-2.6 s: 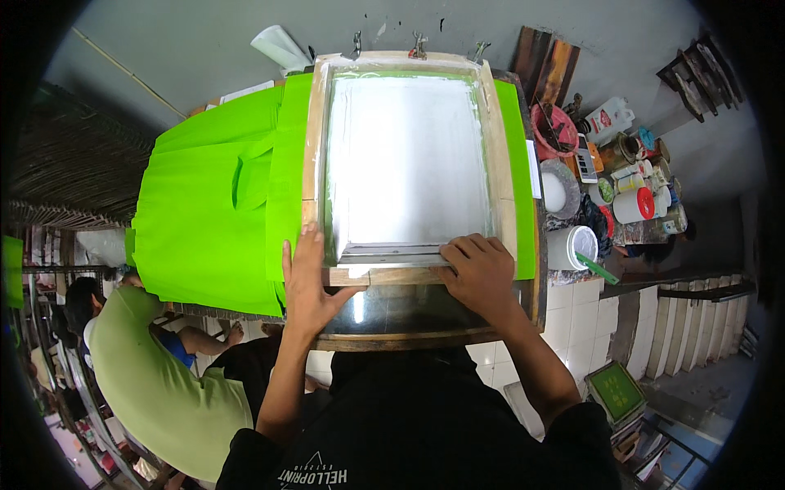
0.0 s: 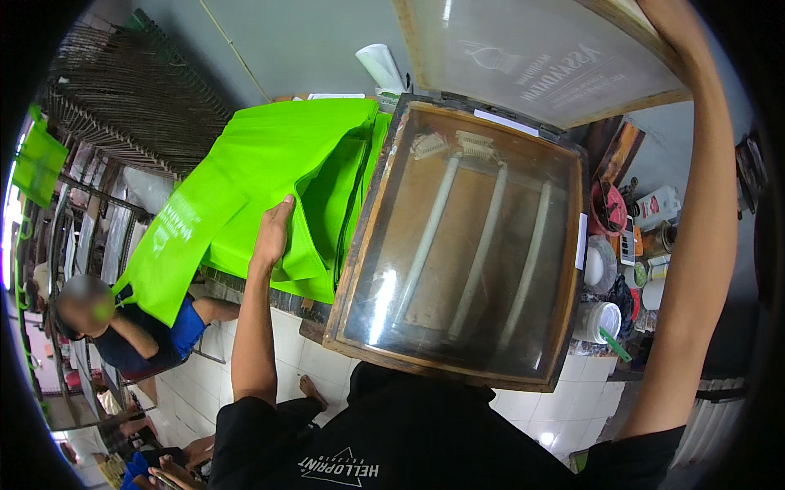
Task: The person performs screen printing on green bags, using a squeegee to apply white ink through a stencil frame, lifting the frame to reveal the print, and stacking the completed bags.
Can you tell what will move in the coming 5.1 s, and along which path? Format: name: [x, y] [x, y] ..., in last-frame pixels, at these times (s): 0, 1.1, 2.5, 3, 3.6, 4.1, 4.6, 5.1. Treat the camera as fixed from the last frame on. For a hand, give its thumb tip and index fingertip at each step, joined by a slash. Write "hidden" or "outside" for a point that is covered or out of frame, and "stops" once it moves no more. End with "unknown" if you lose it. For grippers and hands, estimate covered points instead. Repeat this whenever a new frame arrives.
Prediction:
wooden screen printing frame: [540, 55] [524, 56] hidden hidden [468, 44] [479, 204] [467, 210] [470, 214]
metal squeegee: hidden hidden hidden hidden hidden [479, 238] [453, 271] [462, 187]
green tote bag: [288, 178] [275, 189] [454, 229] [450, 228] [454, 220] [365, 187] stops
left hand: [292, 199]/[296, 205] [291, 229]/[302, 230] [561, 211]/[541, 149] [566, 208]/[540, 145] [577, 189]/[548, 131] [431, 305]/[436, 312] [435, 319]/[430, 335] [429, 330]/[429, 337]

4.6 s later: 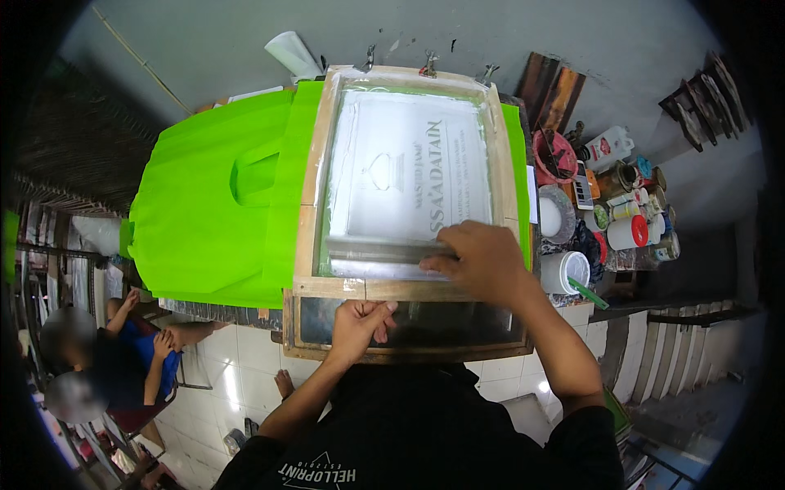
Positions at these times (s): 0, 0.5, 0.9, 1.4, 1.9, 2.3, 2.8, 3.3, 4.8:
wooden screen printing frame: [407, 184] [412, 187] [409, 189] [409, 189] [409, 189] [409, 189] [412, 185] [420, 139] [461, 12]
metal squeegee: [399, 251] [396, 160] [406, 78] [409, 93] [403, 148] [397, 238] [403, 267] [414, 176] hidden
left hand: [393, 303]/[392, 321] [389, 315]/[391, 322] [377, 311]/[400, 313] [383, 96]/[377, 84] [376, 151]/[367, 139] [364, 240]/[358, 229] [356, 298]/[324, 243] [321, 245]/[186, 174] [288, 281]/[286, 239]
right hand: [427, 263]/[448, 248] [422, 170]/[437, 157] [428, 93]/[440, 79] [419, 110]/[447, 102] [419, 161]/[450, 154] [416, 249]/[446, 238] [426, 288]/[440, 277] [493, 206]/[503, 186] outside

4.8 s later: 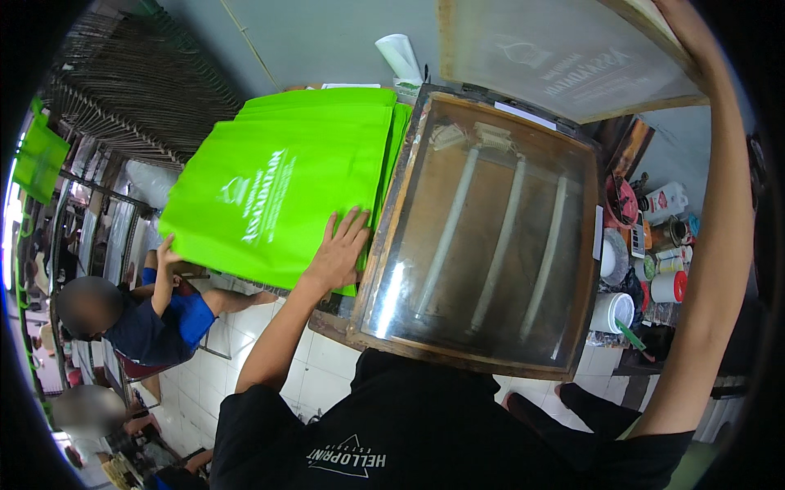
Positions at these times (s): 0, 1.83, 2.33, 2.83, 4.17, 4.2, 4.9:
wooden screen printing frame: [564, 55] hidden hidden [541, 43] [500, 201] stops
metal squeegee: hidden hidden hidden hidden [482, 269] [482, 263] [507, 109]
green tote bag: hidden [470, 221] [468, 218] [468, 211] [396, 178] stops
left hand: [359, 268]/[368, 228] [583, 204]/[564, 146] [584, 203]/[561, 142] [592, 178]/[563, 127] [472, 312]/[466, 328] [472, 314]/[465, 329] [490, 252]/[502, 245]

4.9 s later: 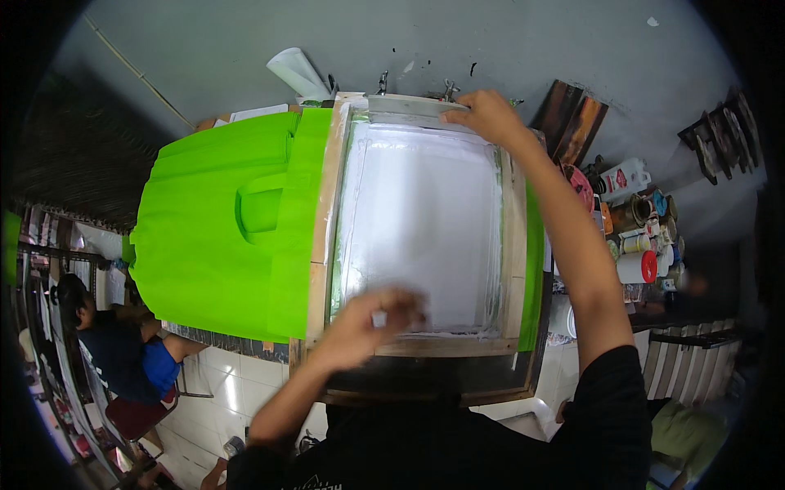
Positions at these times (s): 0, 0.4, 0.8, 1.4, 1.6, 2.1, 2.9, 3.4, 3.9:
wooden screen printing frame: [420, 225] [420, 225] [420, 225] [420, 225] [420, 225] [424, 222] [467, 45] [477, 28] [478, 37]
metal squeegee: [420, 113] [419, 124] [416, 175] [407, 327] [410, 329] [414, 327] hidden hidden hidden
green tote bag: [294, 223] [294, 223] [294, 223] [294, 223] [294, 223] [294, 223] [372, 234] [186, 251] [166, 269]
left hand: [407, 307]/[421, 294] [396, 127]/[383, 114] [394, 177]/[378, 163] [368, 332]/[369, 318] [372, 350]/[365, 318] [349, 347]/[229, 313] [236, 233]/[238, 227] [142, 243]/[125, 229] [282, 299]/[269, 271]
right hand: [445, 119]/[462, 108] [433, 141]/[465, 129] [432, 188]/[469, 178] [427, 330]/[463, 325] [437, 338]/[457, 331] [482, 334]/[493, 322] unknown

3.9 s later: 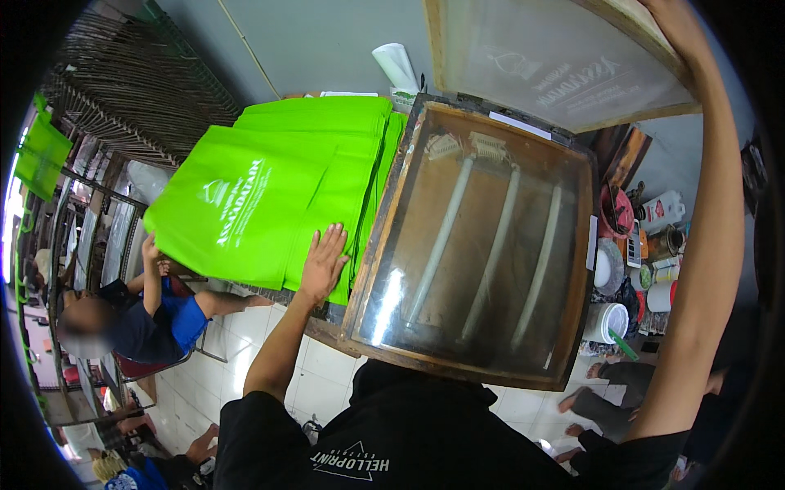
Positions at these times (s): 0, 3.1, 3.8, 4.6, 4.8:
wooden screen printing frame: [554, 64] [503, 46] [495, 212] stops
metal squeegee: hidden hidden [486, 267] [467, 296] [469, 291]
green tote bag: hidden [460, 226] [375, 186] stops
left hand: [349, 256]/[343, 229] [594, 191]/[565, 138] [435, 312]/[450, 313] [427, 292]/[438, 279] [423, 298]/[438, 284]
right hand: outside outside [512, 287]/[523, 280] [500, 311]/[505, 302] [500, 316]/[502, 303]

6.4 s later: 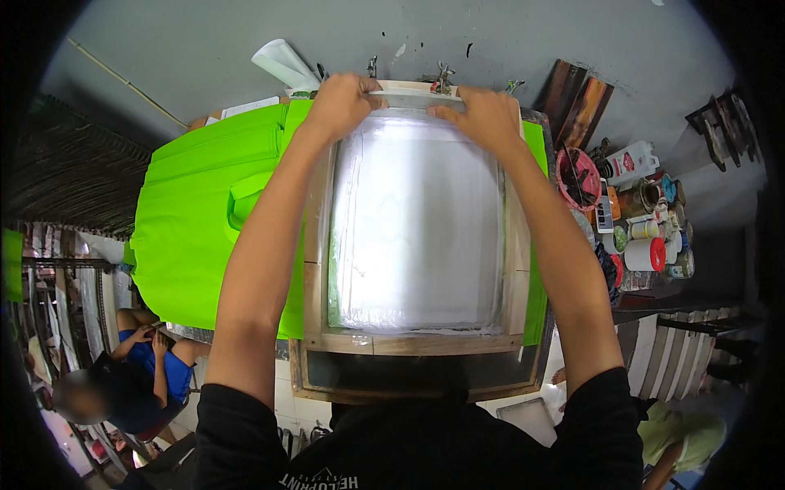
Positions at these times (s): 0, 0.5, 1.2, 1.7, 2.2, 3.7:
wooden screen printing frame: [417, 220] [417, 220] [417, 220] [426, 222] [415, 95] [492, 8]
metal squeegee: [415, 98] [414, 158] [408, 318] [413, 324] [494, 21] hidden
green tote bag: [296, 245] [296, 245] [296, 245] [296, 245] [412, 239] [110, 430]
left hand: [386, 102]/[379, 88] [379, 161]/[372, 148] [363, 324]/[363, 311] [360, 342]/[310, 306] [272, 247]/[230, 225] [259, 280]/[258, 260]
right hand: [434, 114]/[466, 107] [432, 169]/[468, 160] [431, 323]/[461, 313] [456, 335]/[462, 327] [620, 96]/[642, 85] unknown

